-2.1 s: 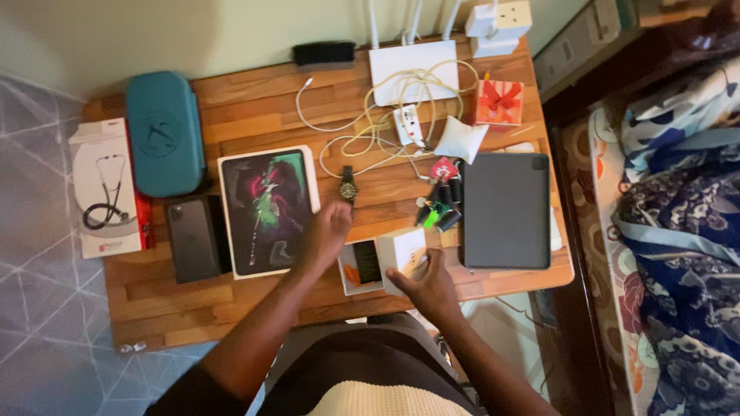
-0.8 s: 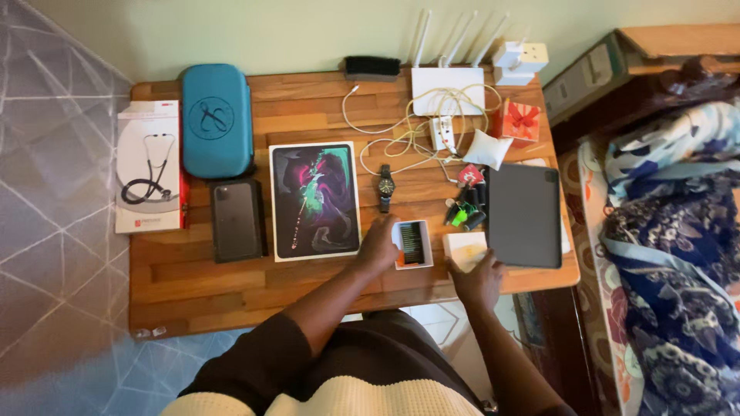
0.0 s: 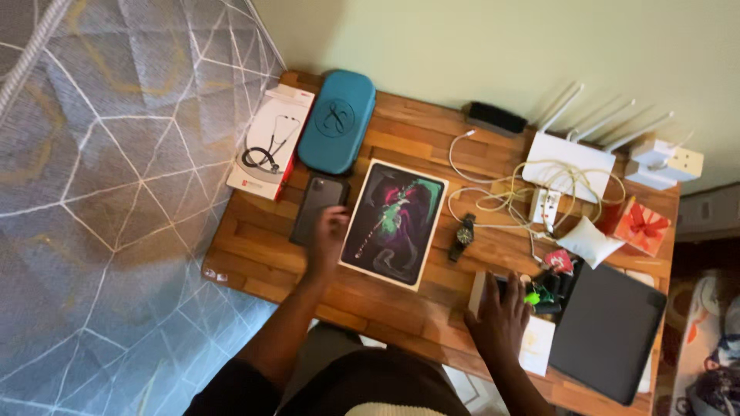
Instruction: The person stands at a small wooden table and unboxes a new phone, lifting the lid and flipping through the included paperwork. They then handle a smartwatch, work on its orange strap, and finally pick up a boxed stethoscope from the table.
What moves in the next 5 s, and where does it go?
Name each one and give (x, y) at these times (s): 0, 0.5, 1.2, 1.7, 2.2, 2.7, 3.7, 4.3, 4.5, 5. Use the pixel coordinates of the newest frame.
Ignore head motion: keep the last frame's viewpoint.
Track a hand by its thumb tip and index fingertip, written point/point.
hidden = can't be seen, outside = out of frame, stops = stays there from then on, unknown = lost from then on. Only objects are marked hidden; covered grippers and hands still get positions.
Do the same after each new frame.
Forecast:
white and red stethoscope box lid: (271, 142) (271, 142) (279, 143) (285, 141) (295, 104) (337, 112) (364, 153) (366, 149) (356, 146) (356, 146)
black stethoscope: hidden hidden hidden hidden hidden (305, 124) (277, 120) (258, 131) (268, 145) (273, 155)
left hand: (347, 213)/(344, 206) (303, 201)/(298, 188) (265, 182)/(264, 187) (275, 182)/(277, 184) (271, 169)/(275, 167) (286, 162)/(278, 165) (279, 105)/(273, 92) (257, 145)/(252, 127) (268, 169)/(262, 154) (273, 193)/(261, 172)
right hand: (467, 312)/(493, 272) (384, 252)/(408, 218) (284, 177)/(295, 175) (301, 172)/(313, 174) (329, 101)/(326, 104) (374, 151)/(367, 148) (386, 194)/(394, 187) (377, 188)/(395, 177) (356, 170)/(367, 147) (311, 127)/(316, 118)

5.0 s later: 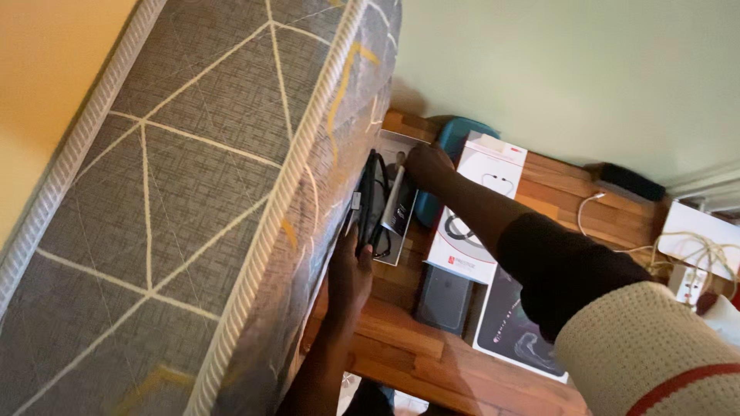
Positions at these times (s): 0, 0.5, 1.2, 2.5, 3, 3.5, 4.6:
black stethoscope: (371, 205) (372, 208) (380, 192) (415, 212) stops
black packet with white print: (400, 205) (404, 207) hidden (425, 223) stops
silver penlight: hidden hidden (449, 202) (631, 379) (667, 389) (619, 367) (612, 345)
left hand: (368, 247)/(354, 222) (362, 249)/(349, 224) (380, 231)/(371, 199) (563, 301)/(572, 275) (593, 335)/(597, 308) (579, 338)/(575, 308) (548, 271)/(535, 247)
right hand: (400, 170)/(404, 158) (423, 180)/(411, 173) (471, 213)/(467, 215) (556, 332)/(534, 322) (552, 345)/(538, 325) (523, 340)/(522, 320) (568, 344)/(549, 313)

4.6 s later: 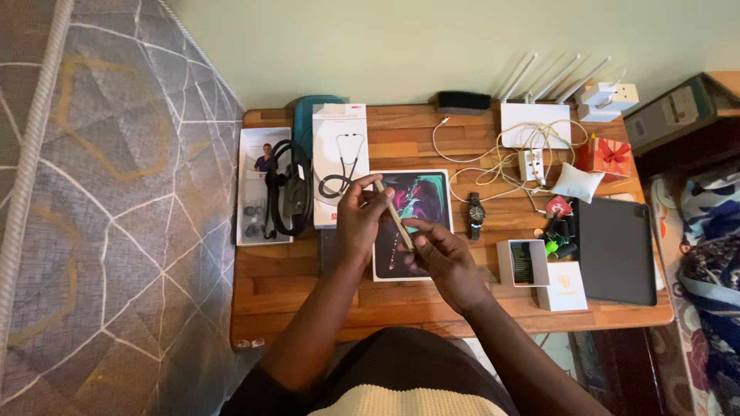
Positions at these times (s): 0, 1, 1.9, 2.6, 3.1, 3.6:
white and red stethoscope box lid: (341, 164) (341, 164) (338, 164) (345, 164) (295, 292) (271, 297)
silver penlight: (394, 215) (410, 230) (507, 203) (492, 209) stops
left hand: (393, 190)/(383, 175) (410, 211)/(407, 189) (325, 217)/(326, 233) (329, 219)/(322, 216) (287, 370)/(273, 352) (260, 352)/(259, 350)
right hand: (419, 239)/(405, 222) (413, 267)/(412, 245) (485, 213)/(507, 205) (366, 213)/(373, 220) (341, 256)/(338, 249) (338, 270)/(339, 268)

